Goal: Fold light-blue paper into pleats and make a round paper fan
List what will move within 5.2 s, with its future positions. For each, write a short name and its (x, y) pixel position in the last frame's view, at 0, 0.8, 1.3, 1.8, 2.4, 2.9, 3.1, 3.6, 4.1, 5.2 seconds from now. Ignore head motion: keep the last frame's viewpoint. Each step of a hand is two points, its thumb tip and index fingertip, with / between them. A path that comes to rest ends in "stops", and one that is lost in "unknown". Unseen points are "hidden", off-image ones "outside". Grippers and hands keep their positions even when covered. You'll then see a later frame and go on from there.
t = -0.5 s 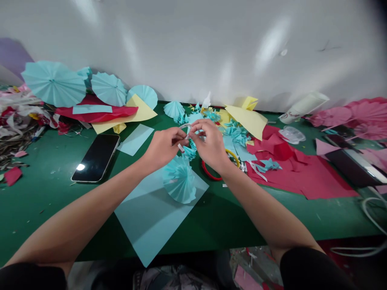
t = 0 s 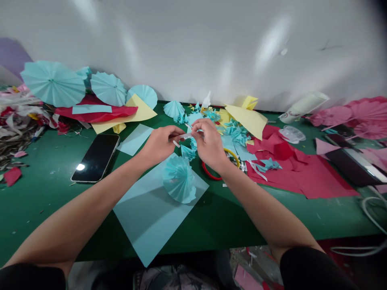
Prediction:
light-blue pleated paper fan: (179, 179) (179, 179) (179, 179) (179, 179) (179, 179) (184, 168) (187, 168) (188, 173) (189, 176) (193, 176)
thin white tape roll: (188, 133) (182, 132) (179, 130) (179, 134) (167, 145) stops
short white tape strip: hidden hidden hidden (180, 144) (167, 142) (175, 165) (179, 164) (182, 168) (184, 169) hidden
left hand: (182, 139)/(186, 138) (178, 142)/(180, 132) (178, 142)/(168, 133) (182, 142)/(171, 129) (168, 140)/(162, 131) (184, 167)/(183, 147) (184, 161)/(185, 151) (188, 165)/(188, 157) (187, 165)/(189, 161) (184, 167)/(188, 156)
right hand: (194, 131)/(193, 134) (187, 136)/(184, 143) (186, 137)/(185, 145) (187, 137)/(185, 142) (182, 162)/(177, 131) (190, 151)/(187, 127) (196, 154)/(198, 131) (200, 159)/(199, 139) stops

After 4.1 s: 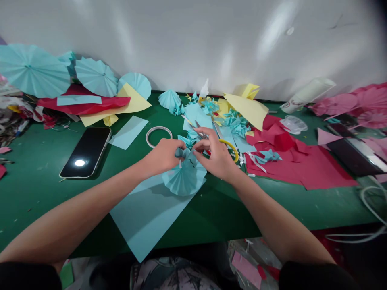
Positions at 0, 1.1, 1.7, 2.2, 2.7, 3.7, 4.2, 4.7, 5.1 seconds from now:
light-blue pleated paper fan: (184, 170) (188, 169) (186, 169) (188, 169) (187, 165) (189, 161) (187, 162) stops
short white tape strip: (180, 163) hidden (182, 164) (184, 164) (178, 152) (180, 157) (181, 155) stops
left hand: (183, 158)/(185, 154) (179, 160)/(184, 149) (182, 159)/(184, 150) (183, 159)/(186, 152) (185, 151)/(183, 142) (186, 154)/(185, 144) (183, 152)/(179, 156) (180, 151)/(176, 156) (181, 149)/(179, 153)
right hand: (196, 153)/(193, 132) (194, 153)/(193, 129) (194, 153)/(194, 131) (190, 159)/(191, 133) (194, 155)/(198, 130) (196, 151)/(207, 126) (193, 153)/(202, 129) (195, 152)/(189, 154) (194, 150)/(191, 152)

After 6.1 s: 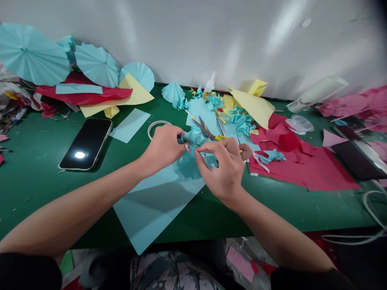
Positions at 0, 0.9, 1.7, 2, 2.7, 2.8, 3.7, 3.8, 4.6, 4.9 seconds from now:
light-blue pleated paper fan: (190, 156) (195, 157) (200, 157) (200, 158) (199, 164) (199, 164) (194, 159) stops
short white tape strip: (187, 148) (192, 150) (195, 154) (196, 156) hidden hidden (188, 156) (187, 155) (200, 144) hidden
left hand: (186, 144)/(181, 148) (190, 143)/(185, 149) (193, 146)/(187, 152) (194, 146)/(190, 151) (192, 151)/(192, 155) (192, 152)/(193, 155) (191, 150)/(190, 143) (191, 151)/(189, 141) (192, 143)/(189, 134) (190, 154)/(190, 141)
right hand: (201, 150)/(200, 153) (200, 143)/(211, 143) (206, 145)/(213, 145) (206, 143)/(212, 149) (199, 151)/(200, 154) (199, 151)/(201, 156) (204, 143)/(204, 148) (204, 141)/(203, 138) (206, 144)/(203, 142) (201, 147)/(203, 123)

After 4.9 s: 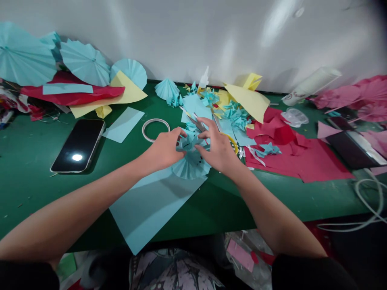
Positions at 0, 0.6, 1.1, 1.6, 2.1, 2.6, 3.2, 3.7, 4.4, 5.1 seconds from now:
light-blue pleated paper fan: (190, 158) (189, 163) (186, 145) (189, 156) (187, 158) (186, 167) (186, 167) (187, 168) (186, 160) (185, 160)
left hand: (185, 151)/(185, 138) (185, 153)/(189, 143) (178, 137)/(175, 124) (187, 128)/(182, 129) (181, 146)/(182, 139) (183, 154)/(186, 147) (183, 155)/(185, 148) (184, 156)/(184, 149) (180, 150)/(180, 142) (180, 152)/(181, 139)
right hand: (196, 143)/(197, 120) (197, 146)/(194, 121) (195, 145)/(203, 118) (198, 150)/(196, 123) (196, 147)/(197, 120) (190, 151)/(191, 124) (192, 153)/(188, 127) (193, 150)/(190, 124) (194, 143)/(192, 145) (195, 149)/(193, 152)

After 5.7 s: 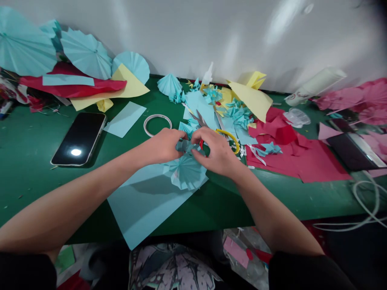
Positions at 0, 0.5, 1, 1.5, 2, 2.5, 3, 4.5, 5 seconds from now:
right hand: (196, 149)/(194, 146) (192, 147)/(199, 134) (191, 147)/(199, 132) (189, 149)/(198, 133) (188, 150)/(197, 133) (190, 152)/(195, 133) (188, 151)/(195, 133) (193, 149)/(190, 155) (193, 147)/(189, 147)

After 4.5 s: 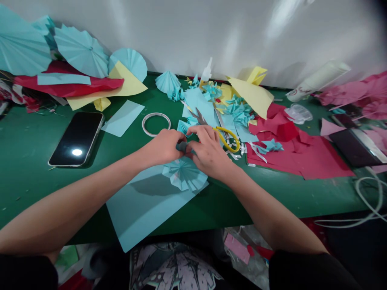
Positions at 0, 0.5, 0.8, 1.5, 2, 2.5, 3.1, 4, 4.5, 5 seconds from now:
light-blue pleated paper fan: (184, 167) (185, 165) (184, 168) (183, 162) (185, 160) (184, 159) (184, 155) (186, 145) (188, 134) (181, 149)
left hand: (184, 152)/(182, 148) (188, 152)/(182, 146) (187, 153)/(185, 147) (183, 149)/(181, 148) (184, 146)/(181, 145) (186, 143)/(182, 144) (186, 142)/(184, 137) (181, 136)/(178, 131) (178, 129)/(172, 125) (173, 147)/(171, 141)
right hand: (192, 147)/(190, 154) (192, 145)/(188, 145) (185, 155)/(187, 150) (187, 148)/(191, 150) (190, 144)/(194, 147) (193, 144)/(194, 147) (194, 141)/(195, 143) (195, 135)/(197, 138) (201, 129)/(216, 139) (192, 139)/(200, 148)

